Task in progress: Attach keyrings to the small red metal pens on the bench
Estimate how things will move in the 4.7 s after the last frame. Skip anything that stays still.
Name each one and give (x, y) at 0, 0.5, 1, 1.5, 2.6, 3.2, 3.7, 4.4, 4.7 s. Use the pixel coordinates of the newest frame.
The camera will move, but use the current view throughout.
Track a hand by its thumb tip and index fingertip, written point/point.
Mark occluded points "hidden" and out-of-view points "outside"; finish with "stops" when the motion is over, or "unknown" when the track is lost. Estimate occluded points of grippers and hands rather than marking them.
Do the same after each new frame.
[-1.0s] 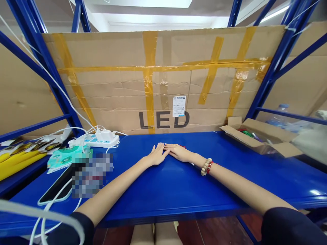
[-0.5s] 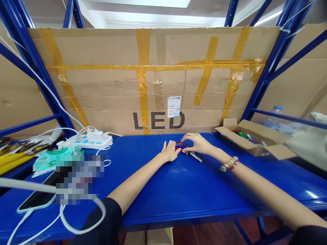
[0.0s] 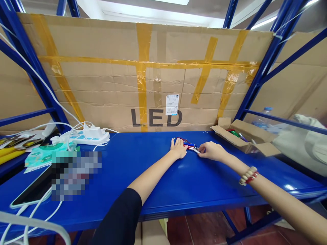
small metal pen with silver tip: (190, 148) (176, 147) (156, 144) (154, 153) (154, 149) (153, 148) (153, 148) (155, 153) (154, 151)
left hand: (187, 147)/(184, 140) (169, 152)/(171, 143) (156, 148)/(158, 149) (155, 155)/(156, 153) (155, 151)/(156, 152) (155, 150)/(156, 151) (154, 150)/(156, 150) (157, 152)/(157, 153) (156, 151)/(159, 153)
right hand: (200, 154)/(199, 154) (172, 151)/(171, 148) (155, 147)/(155, 143) (172, 143)/(173, 140) (162, 149)/(164, 150) (154, 148)/(155, 149) (156, 147)/(155, 148) (172, 143)/(173, 141) (172, 143)/(173, 144)

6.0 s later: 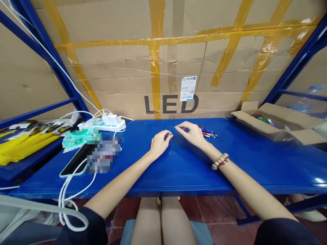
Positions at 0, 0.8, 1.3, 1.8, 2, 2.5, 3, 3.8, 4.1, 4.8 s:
small silver keyring: hidden hidden hidden hidden hidden hidden hidden hidden (190, 127) (175, 130)
right hand: (177, 128)/(175, 129) (185, 133)/(184, 135) (171, 133)/(171, 133) (181, 124)/(180, 126) (199, 122)/(197, 121) (202, 128)/(201, 129) (203, 129)/(204, 129) (200, 125)/(201, 125) (190, 126)/(190, 127) (176, 129)/(175, 129)

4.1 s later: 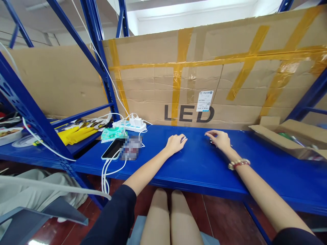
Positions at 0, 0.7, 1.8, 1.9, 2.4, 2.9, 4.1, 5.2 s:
small metal pen with silver tip: (183, 140) hidden (189, 143) (189, 142) (190, 136) (189, 141) (190, 139) (187, 142)
small silver keyring: (206, 135) (192, 134) (192, 143) (192, 142) (192, 136) (192, 142) (192, 139) (190, 141)
left hand: (187, 139)/(184, 139) (186, 137)/(188, 139) (190, 144)/(191, 145) (189, 144)/(191, 144) (189, 138)/(192, 138) (190, 142)/(190, 144) (190, 140)/(193, 140) (188, 143)/(191, 144)
right hand: (206, 133)/(206, 135) (193, 134)/(192, 134) (191, 143)/(192, 145) (190, 144)/(192, 146) (191, 137)/(191, 135) (192, 141)/(192, 143) (191, 139)/(192, 139) (191, 141)/(190, 142)

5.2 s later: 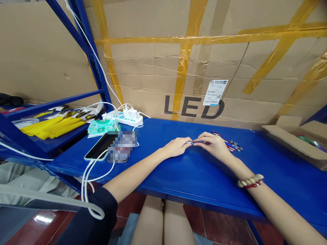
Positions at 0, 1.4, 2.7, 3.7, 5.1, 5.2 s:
right hand: (195, 143)/(193, 142) (193, 143)/(193, 145) (195, 142)/(196, 145) (216, 131)/(218, 134) (228, 141)/(230, 141) (229, 140)/(230, 140)

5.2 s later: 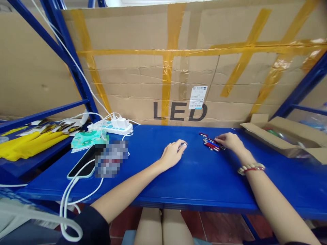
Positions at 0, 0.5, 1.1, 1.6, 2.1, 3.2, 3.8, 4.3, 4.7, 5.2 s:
small silver keyring: hidden (198, 134) (184, 140) (187, 144) (188, 144) (187, 146) (189, 144) (189, 149) (187, 148) (185, 145)
left hand: (186, 145)/(188, 145) (186, 146)/(188, 144) (184, 144)/(185, 143) (187, 147)/(187, 144) (187, 147)/(188, 145) (186, 149)/(186, 146) (186, 148)/(188, 144) (186, 151)/(186, 152) (184, 150)/(184, 152) (183, 146)/(186, 146)
right hand: (215, 140)/(216, 140) (199, 136)/(196, 134) (189, 143)/(182, 141) (189, 145)/(186, 144) (188, 146)/(188, 146) (188, 146)/(186, 146) (190, 144)/(189, 145) (188, 149)/(191, 150) (186, 149)/(188, 151) (184, 148)/(187, 149)

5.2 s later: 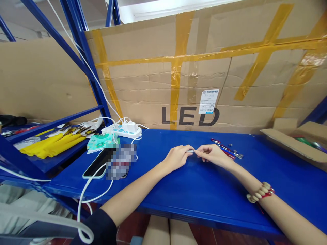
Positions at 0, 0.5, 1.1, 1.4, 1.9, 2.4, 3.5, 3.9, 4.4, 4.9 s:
small metal pen with silver tip: (191, 151) (186, 145) (182, 144) (179, 142) (184, 146) stops
small red metal pen: hidden hidden (218, 143) (215, 144) (204, 148) (198, 147) (196, 155) stops
left hand: (191, 152)/(195, 152) (188, 146)/(191, 145) (185, 143)/(188, 145) (181, 140)/(185, 142) (189, 143)/(191, 146) (187, 145)/(188, 149) (189, 148)/(187, 152) (188, 148)/(185, 151) unknown
right hand: (193, 154)/(196, 156) (200, 146)/(200, 143) (214, 142)/(213, 140) (210, 146)/(210, 144) (201, 147)/(200, 149) (196, 146)/(194, 148) (190, 157)/(190, 159) stops

